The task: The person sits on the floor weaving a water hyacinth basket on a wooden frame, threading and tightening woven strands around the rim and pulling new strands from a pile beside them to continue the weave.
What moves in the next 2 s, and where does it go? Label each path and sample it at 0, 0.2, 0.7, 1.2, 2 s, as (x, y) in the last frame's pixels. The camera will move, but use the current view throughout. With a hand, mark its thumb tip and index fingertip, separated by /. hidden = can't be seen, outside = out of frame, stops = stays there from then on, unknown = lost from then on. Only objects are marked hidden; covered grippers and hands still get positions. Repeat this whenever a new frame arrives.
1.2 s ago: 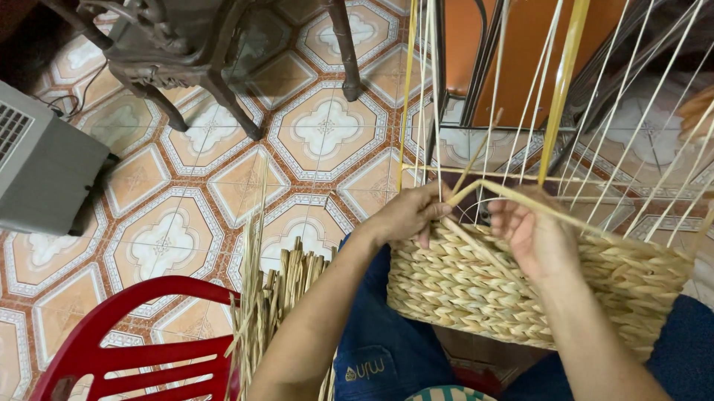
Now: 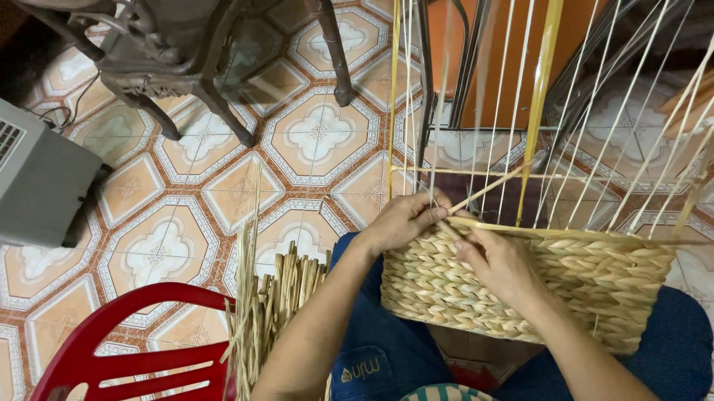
water hyacinth weaving strand: (547, 233) (548, 191) (549, 239) (518, 221) (488, 306)
water hyacinth weaving strand: (457, 236) (490, 263) (493, 262) (501, 228) (493, 227)
left hand: (449, 212)/(449, 215) (453, 212)/(453, 217) (443, 210)/(428, 202) (461, 220)/(463, 214) (457, 225)/(454, 224)
right hand: (464, 251)/(461, 247) (460, 227)/(459, 195) (529, 243)/(519, 242) (529, 231)/(526, 219) (505, 228)/(500, 207)

